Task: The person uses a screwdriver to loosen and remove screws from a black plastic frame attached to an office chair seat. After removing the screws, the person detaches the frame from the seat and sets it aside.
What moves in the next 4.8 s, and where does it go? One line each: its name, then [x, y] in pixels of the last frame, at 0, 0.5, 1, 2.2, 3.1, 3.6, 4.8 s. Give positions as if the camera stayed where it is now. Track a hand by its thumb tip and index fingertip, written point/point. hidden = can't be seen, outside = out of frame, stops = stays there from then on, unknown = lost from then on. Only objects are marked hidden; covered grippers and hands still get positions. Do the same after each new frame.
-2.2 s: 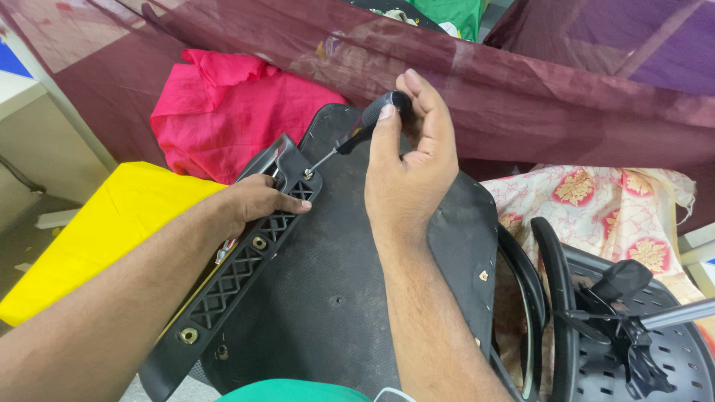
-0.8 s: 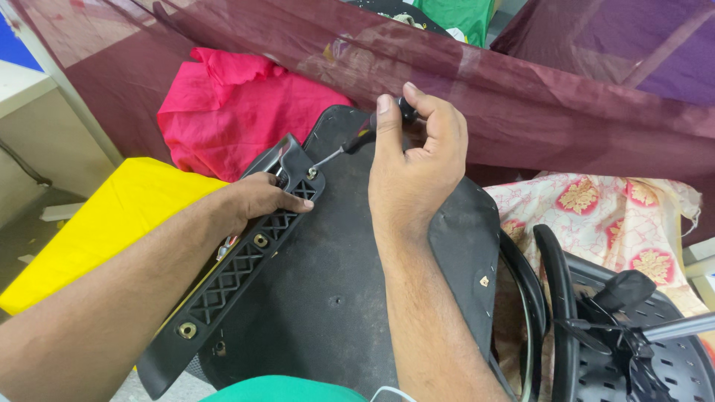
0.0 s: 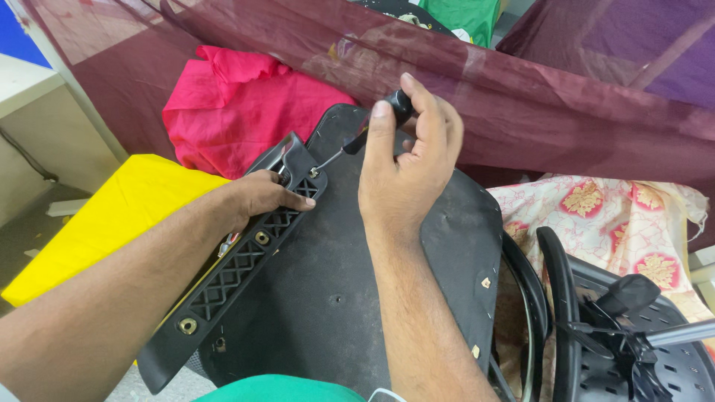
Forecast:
right hand: [387, 113]/[410, 81] [389, 107]/[412, 88] [375, 103]/[406, 82] [387, 110]/[423, 70] [387, 105]/[427, 69] [388, 103]/[423, 68] [388, 104]/[421, 70]

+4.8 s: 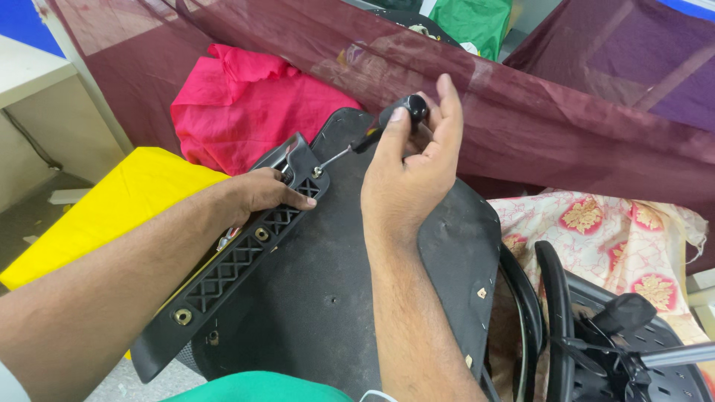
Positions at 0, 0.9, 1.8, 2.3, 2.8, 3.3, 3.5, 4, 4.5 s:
right hand: [400, 110]/[434, 79] [407, 109]/[433, 78] [394, 109]/[419, 90] [399, 110]/[426, 83] [403, 118]/[433, 83] [402, 117]/[438, 88] [393, 113]/[418, 93] stops

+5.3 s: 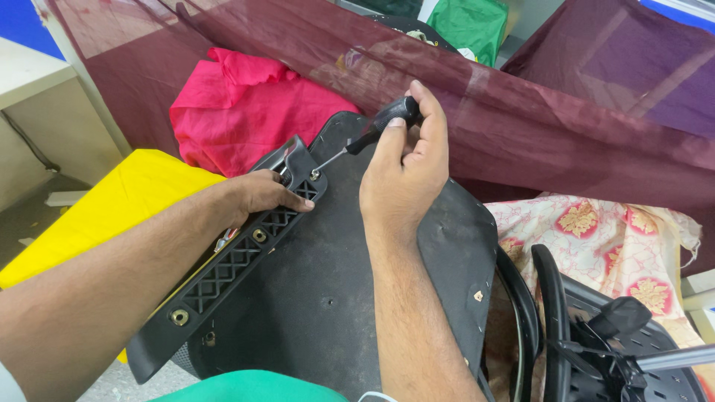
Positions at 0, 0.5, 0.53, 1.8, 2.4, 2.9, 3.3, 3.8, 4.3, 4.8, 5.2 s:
right hand: [395, 115]/[423, 81] [394, 114]/[413, 83] [391, 114]/[412, 86] [398, 116]/[432, 85] [400, 113]/[418, 89] [394, 117]/[419, 90] [393, 114]/[427, 83] [399, 117]/[419, 89] [393, 119]/[413, 93] stops

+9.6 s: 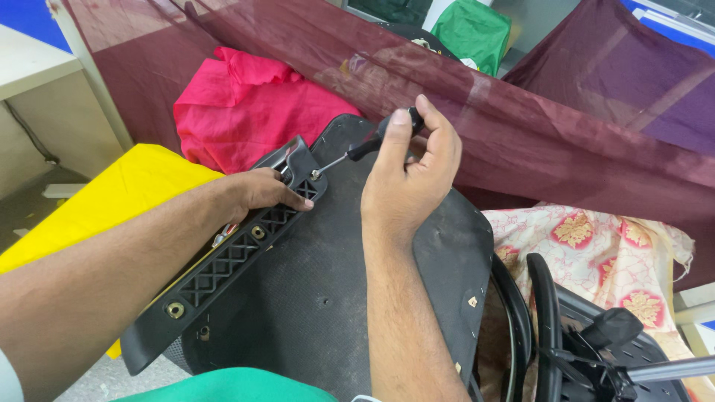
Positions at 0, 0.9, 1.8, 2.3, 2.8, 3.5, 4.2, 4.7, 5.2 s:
right hand: [402, 117]/[420, 99] [398, 119]/[423, 92] [400, 116]/[424, 92] [400, 121]/[421, 93] [391, 120]/[412, 100] [398, 114]/[430, 82] [391, 117]/[415, 96] [391, 114]/[413, 104] [384, 111]/[420, 114]

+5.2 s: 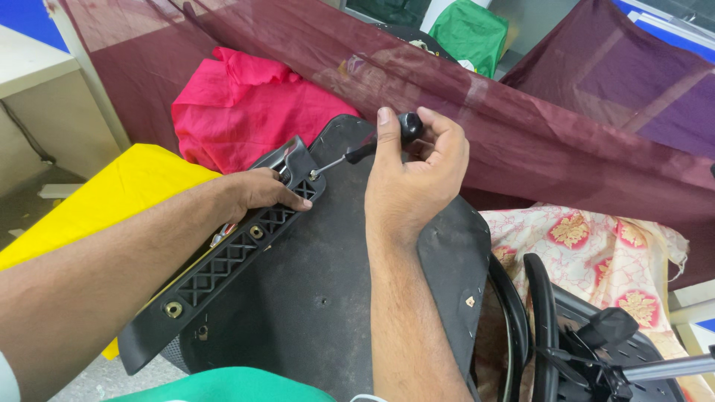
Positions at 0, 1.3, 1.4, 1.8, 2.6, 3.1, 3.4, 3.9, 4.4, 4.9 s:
black-handled screwdriver: [368, 147] [367, 151] [367, 151] [368, 147] [354, 133] [365, 143] [369, 140] [367, 135] stops
right hand: [384, 112]/[419, 115] [379, 115]/[406, 124] [380, 115]/[407, 125] [394, 108]/[404, 107] [364, 106]/[383, 73] [376, 113]/[406, 97] [389, 109]/[412, 91] [403, 110]/[419, 82] [395, 110]/[423, 78] [392, 109]/[422, 82]

